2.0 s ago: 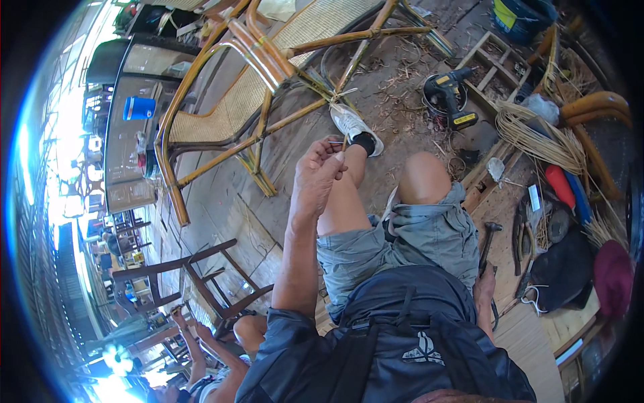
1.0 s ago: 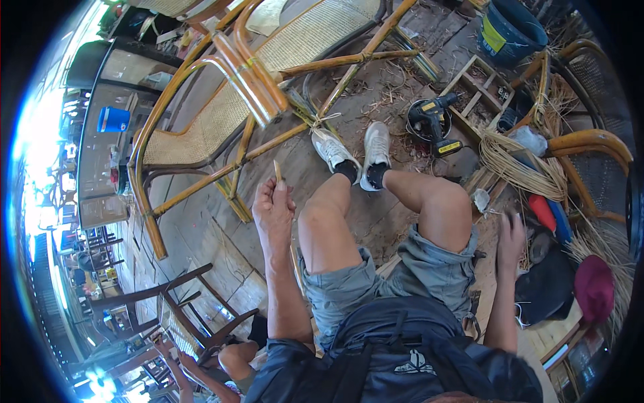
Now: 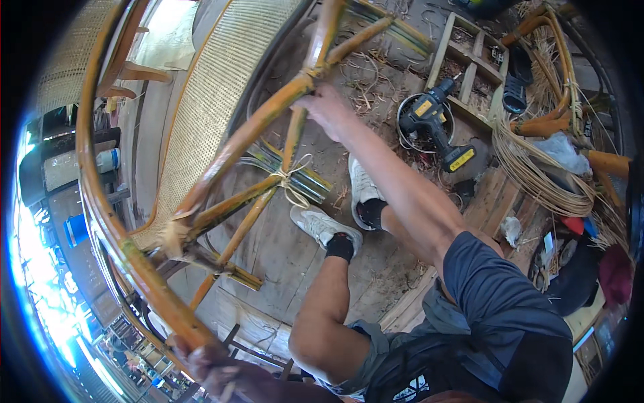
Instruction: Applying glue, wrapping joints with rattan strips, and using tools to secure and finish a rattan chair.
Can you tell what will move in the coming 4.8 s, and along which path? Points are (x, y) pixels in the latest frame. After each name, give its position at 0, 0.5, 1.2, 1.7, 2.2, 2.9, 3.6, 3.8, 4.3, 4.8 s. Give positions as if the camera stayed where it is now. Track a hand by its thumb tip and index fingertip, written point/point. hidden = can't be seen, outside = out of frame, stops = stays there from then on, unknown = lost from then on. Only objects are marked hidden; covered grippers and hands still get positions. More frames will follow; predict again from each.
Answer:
rattan bench with woven cane seat: (206, 171) (230, 239) (230, 282) (236, 282) (231, 286) stops
thin rattan binding strip: (229, 388) outside outside outside (230, 376) (233, 356) (170, 402) outside (148, 373) (136, 351)
left hand: (257, 371)/(257, 363) outside outside outside (232, 386)/(214, 369) (244, 370)/(231, 351) (219, 355)/(211, 343) (236, 348)/(224, 337) (238, 346)/(217, 337) (234, 344)/(214, 339)
right hand: (290, 102)/(290, 94) (328, 155)/(326, 146) (362, 150)/(358, 144) (358, 153)/(354, 143) (386, 179)/(386, 175) (279, 320)/(262, 302) (275, 319)/(274, 319) (267, 311)/(278, 313) (252, 297)/(263, 293) (255, 292)/(259, 282)

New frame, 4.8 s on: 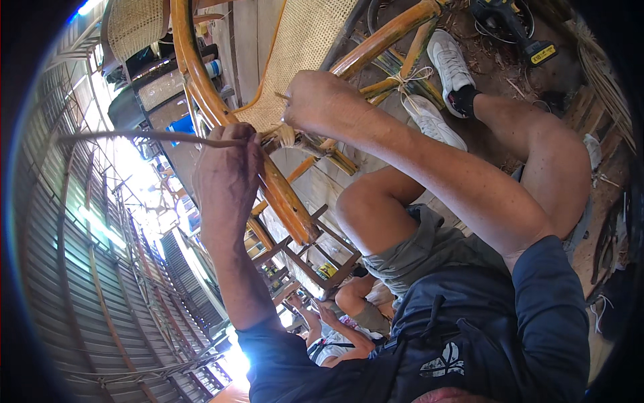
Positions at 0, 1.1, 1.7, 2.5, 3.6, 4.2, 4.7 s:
thin rattan binding strip: (186, 139) (183, 128) (185, 130) (198, 124) (206, 95) (236, 137) (219, 147)
left hand: (255, 137)/(247, 137) (257, 130)/(250, 130) (247, 144)/(229, 131) (354, 201)/(342, 188) (278, 124)/(284, 122) (284, 132)/(266, 128) (263, 126)/(249, 124)
right hand: (294, 112)/(303, 109) (303, 111)/(315, 114) (308, 108)/(314, 114) (306, 110)/(315, 109) (300, 119)/(313, 113) (565, 93)/(556, 84) (562, 265)/(567, 261)

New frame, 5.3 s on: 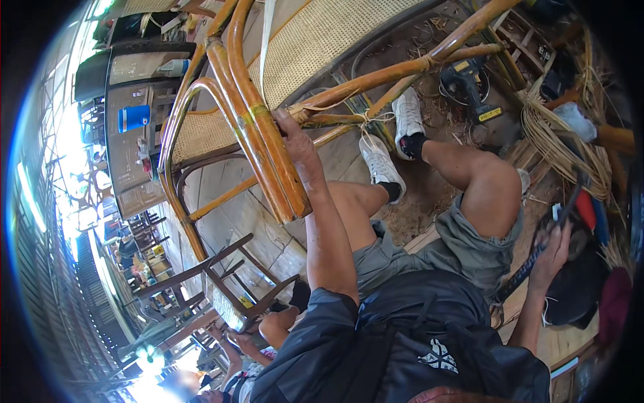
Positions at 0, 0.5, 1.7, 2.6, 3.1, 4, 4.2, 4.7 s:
hammer with dark wrapped handle: (543, 242) (380, 138) (356, 146) (363, 144) (356, 164) (357, 146) (354, 161) (351, 160)
thin rattan binding strip: (265, 55) (280, 60) (270, 64) (256, 58) (236, 62) (218, 71) (224, 71) (226, 72)
left hand: (282, 111)/(275, 118) (284, 115)/(281, 117) (287, 114)/(284, 117) (283, 117)/(282, 120) (286, 139)/(274, 129) (259, 100)/(251, 89) (260, 97)/(256, 89) (259, 100)/(257, 93)
right hand: (554, 230)/(558, 212) (383, 155)/(385, 160) (360, 156)/(368, 159) (365, 159)/(372, 164) (358, 175)/(362, 178) (360, 160)/(363, 166) (357, 162)/(362, 165) (351, 167)/(359, 172)

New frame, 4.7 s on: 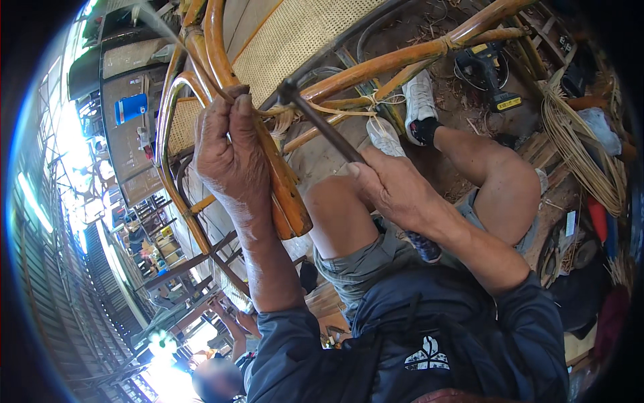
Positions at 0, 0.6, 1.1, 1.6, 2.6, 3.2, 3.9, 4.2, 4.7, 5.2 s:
rattan bench with woven cane seat: (267, 86) (267, 86) (267, 86) (267, 86) (267, 86) (267, 86) (267, 86) (267, 86) (309, 51) (320, 50)
hammer with dark wrapped handle: (357, 159) (354, 152) (353, 162) (357, 159) (335, 136) (376, 131) (380, 150) (559, 236) hidden hidden
thin rattan binding strip: (199, 69) (194, 66) (175, 131) (203, 151) (197, 166) (199, 166) (255, 91) (230, 55) stops
left hand: (242, 98)/(240, 88) (241, 97)/(244, 89) (195, 118)/(218, 108) (203, 134)/(224, 144) (218, 132)/(234, 131) (223, 126)/(236, 124) (247, 97)/(256, 98) (237, 150)/(244, 132) (215, 210)/(207, 215) (218, 221)/(208, 219)
right hand: (356, 169)/(366, 171) (358, 171)/(368, 170) (355, 172)/(369, 172) (354, 164)/(365, 168) (347, 160)/(358, 142) (373, 147)/(388, 142) (355, 151)/(378, 145) (549, 232)/(562, 217) (536, 270)/(545, 263) (362, 108)/(362, 83)

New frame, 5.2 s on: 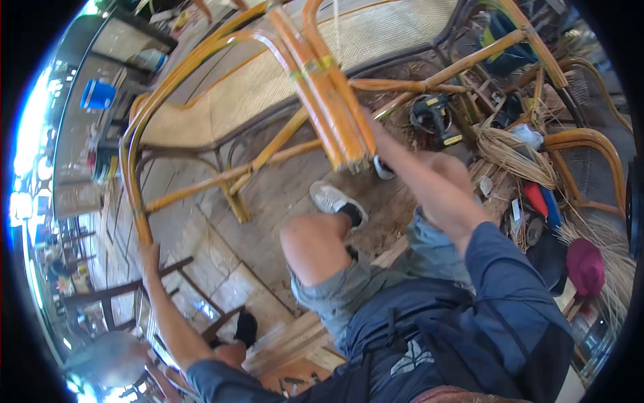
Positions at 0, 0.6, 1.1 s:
rattan bench with woven cane seat: (302, 91) (275, 135) (263, 143)
left hand: (157, 257)/(145, 255) (178, 315)/(166, 316) (209, 335)/(193, 341)
right hand: (332, 138)/(332, 120) (306, 150)/(308, 151) (321, 139)/(322, 126)

